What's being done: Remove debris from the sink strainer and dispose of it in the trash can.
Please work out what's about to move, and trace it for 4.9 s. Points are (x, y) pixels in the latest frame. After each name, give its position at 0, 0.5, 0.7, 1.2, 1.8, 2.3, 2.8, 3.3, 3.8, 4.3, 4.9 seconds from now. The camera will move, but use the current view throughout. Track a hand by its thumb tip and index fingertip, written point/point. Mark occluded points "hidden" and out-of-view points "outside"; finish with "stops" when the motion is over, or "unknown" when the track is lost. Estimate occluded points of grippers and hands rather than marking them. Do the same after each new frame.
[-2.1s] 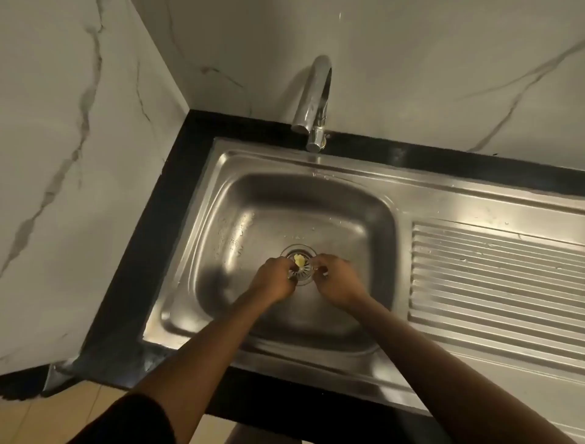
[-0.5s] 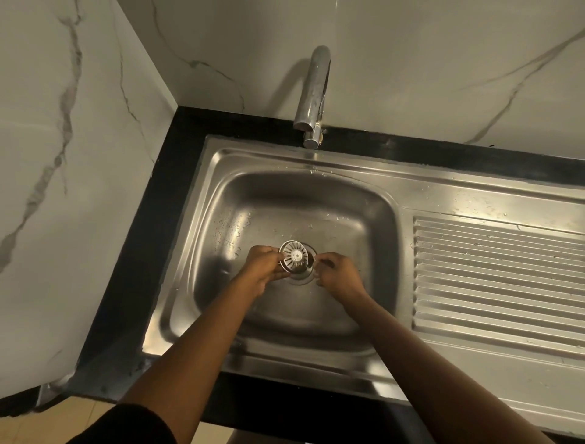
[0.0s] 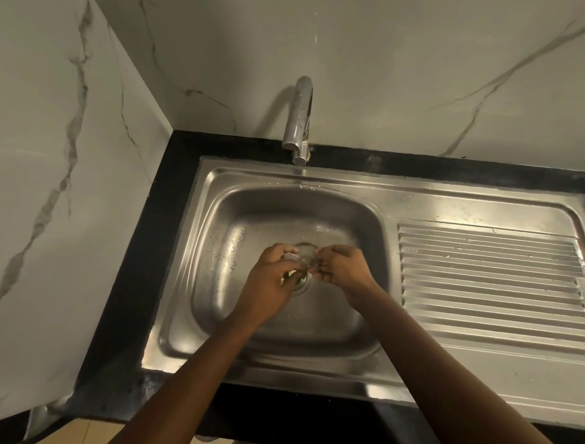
round metal sink strainer: (303, 257) (355, 197) (371, 176) (369, 161) stops
green leaves and food scraps: (292, 277) (292, 277) (292, 277) (292, 277) (292, 277) (292, 277) (287, 275) (292, 276) (297, 277) (301, 290) (251, 374)
left hand: (300, 274)/(306, 264) (342, 210)/(344, 194) (352, 185)/(357, 173) (353, 171)/(350, 164) (344, 179)/(342, 173) (282, 251)/(285, 240) (271, 261)/(274, 253) (270, 267)/(274, 260) (264, 274)/(271, 265) (259, 283)/(263, 277) (205, 396)/(208, 378)
right hand: (318, 253)/(314, 258) (371, 202)/(373, 199) (388, 183)/(387, 180) (384, 173)/(388, 166) (384, 181)/(384, 177) (311, 261)/(301, 253) (299, 288)/(282, 268) (300, 291)/(287, 279) (295, 279)/(293, 272) (298, 294)/(294, 283) (249, 380)/(241, 362)

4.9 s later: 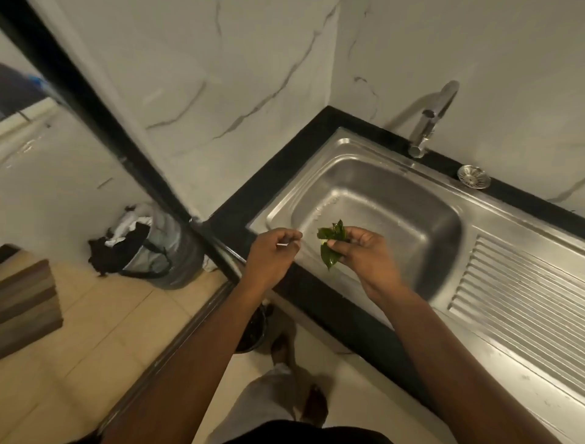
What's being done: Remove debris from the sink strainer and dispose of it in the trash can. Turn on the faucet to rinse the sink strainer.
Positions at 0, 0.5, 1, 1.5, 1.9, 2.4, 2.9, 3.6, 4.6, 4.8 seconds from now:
green leaves and food scraps: (332, 244) (219, 296) (209, 310) (225, 316) (221, 329) (221, 329) hidden hidden hidden hidden
left hand: (297, 242)/(302, 235) (182, 301)/(188, 293) (164, 319)/(170, 315) (182, 330)/(187, 329) (184, 329)/(189, 328) (178, 303)/(185, 299) (224, 266)/(231, 261) (348, 232)/(354, 227) (403, 156)/(402, 153) (421, 144)/(412, 139)
right hand: (330, 244)/(328, 234) (215, 299)/(214, 291) (205, 313)/(202, 303) (223, 317)/(225, 307) (224, 315)/(221, 309) (202, 294)/(198, 289) (245, 272)/(244, 265) (376, 247)/(376, 241) (420, 206)/(419, 202) (421, 200)/(420, 197)

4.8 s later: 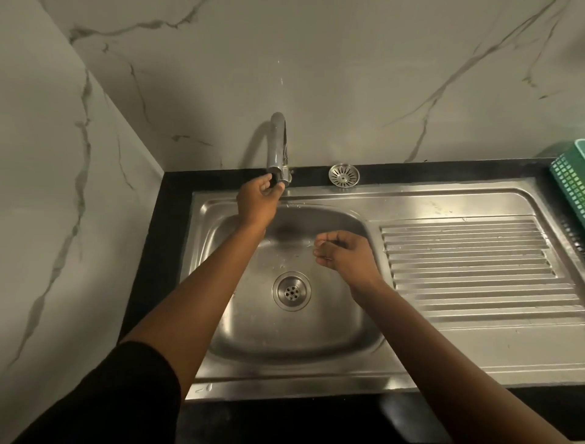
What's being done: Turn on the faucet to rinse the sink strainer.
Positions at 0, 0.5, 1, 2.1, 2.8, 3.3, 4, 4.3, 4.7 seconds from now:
round metal sink strainer: (344, 176) (344, 176) (344, 176) (302, 216) (268, 231) (286, 222) (266, 226) (285, 219) (291, 220)
left hand: (284, 183)/(273, 178) (284, 166)/(282, 188) (281, 197)/(284, 194) (267, 219)/(275, 227) (261, 243)/(266, 241) (279, 231)/(286, 235) (260, 237)/(262, 232) (276, 229)/(284, 232) (281, 211)/(286, 209)
right hand: (321, 244)/(318, 242) (330, 240)/(327, 239) (339, 215)/(338, 214) (315, 221)/(318, 223) (283, 228)/(277, 228) (297, 212)/(286, 212) (278, 215)/(272, 209) (292, 205)/(285, 201) (308, 222)/(300, 215)

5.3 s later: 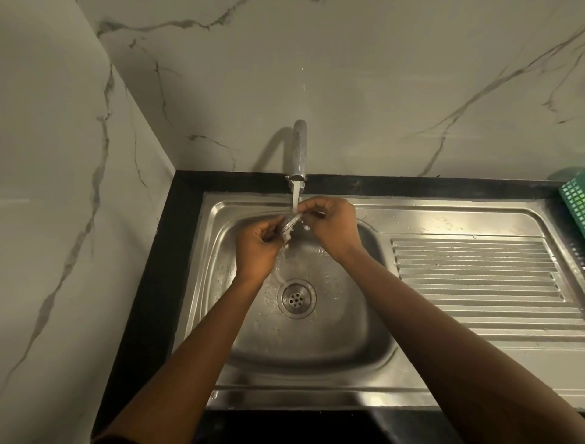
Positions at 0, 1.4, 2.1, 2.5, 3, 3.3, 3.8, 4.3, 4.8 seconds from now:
round metal sink strainer: (292, 223) (291, 233) (291, 233) (298, 275) (297, 297) stops
left hand: (286, 237)/(285, 217) (277, 242)/(275, 232) (273, 240)/(273, 230) (281, 277)/(281, 273) (283, 297)/(287, 292) (277, 286)/(279, 280) (273, 270)/(277, 267) (277, 200)/(273, 184) (286, 200)/(291, 182)
right hand: (306, 217)/(298, 210) (305, 233)/(302, 226) (308, 233)/(301, 223) (311, 278)/(311, 273) (311, 296)/(310, 292) (315, 295)/(310, 291) (312, 282)/(308, 285) (303, 242)/(293, 239) (298, 235)/(292, 230)

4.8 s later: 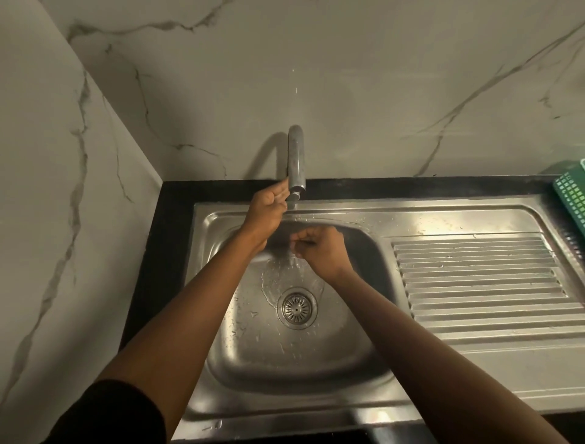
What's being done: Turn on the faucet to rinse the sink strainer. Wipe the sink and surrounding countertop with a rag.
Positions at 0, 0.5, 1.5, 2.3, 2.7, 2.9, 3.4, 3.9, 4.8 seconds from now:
green rag: hidden hidden outside outside outside outside outside outside (567, 240)
left hand: (283, 209)/(287, 190) (292, 264)/(299, 260) (552, 376)/(558, 365) outside outside outside outside outside outside/(582, 288)
right hand: (297, 245)/(291, 241) (319, 268)/(316, 262) outside outside outside outside outside outside (557, 269)/(550, 240)

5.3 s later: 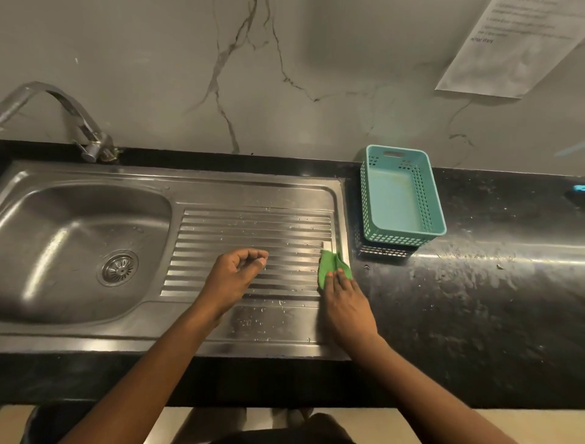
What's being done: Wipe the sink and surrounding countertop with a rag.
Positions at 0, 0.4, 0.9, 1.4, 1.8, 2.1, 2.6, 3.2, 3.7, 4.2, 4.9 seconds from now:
green rag: (332, 269) (319, 310) (176, 315) (308, 327) (125, 315) (200, 292) (287, 296) (279, 281) (202, 275) (304, 273) (228, 256)
left hand: (261, 260)/(267, 253) (241, 264)/(248, 258) (187, 268)/(194, 264) (160, 274)/(168, 270) (149, 262)/(157, 259) (144, 253)/(155, 251) (138, 264)/(149, 261) (137, 254)/(148, 251) (139, 253)/(148, 250) (143, 250)/(152, 248) (133, 244)/(144, 242)
right hand: (330, 296)/(333, 267) (310, 338)/(318, 307) (176, 350)/(175, 327) (309, 352)/(313, 346) (121, 352)/(124, 320) (208, 329)/(207, 296) (274, 322)/(288, 297) (283, 316)/(289, 285) (196, 317)/(208, 277) (306, 308)/(313, 277) (232, 290)/(239, 262)

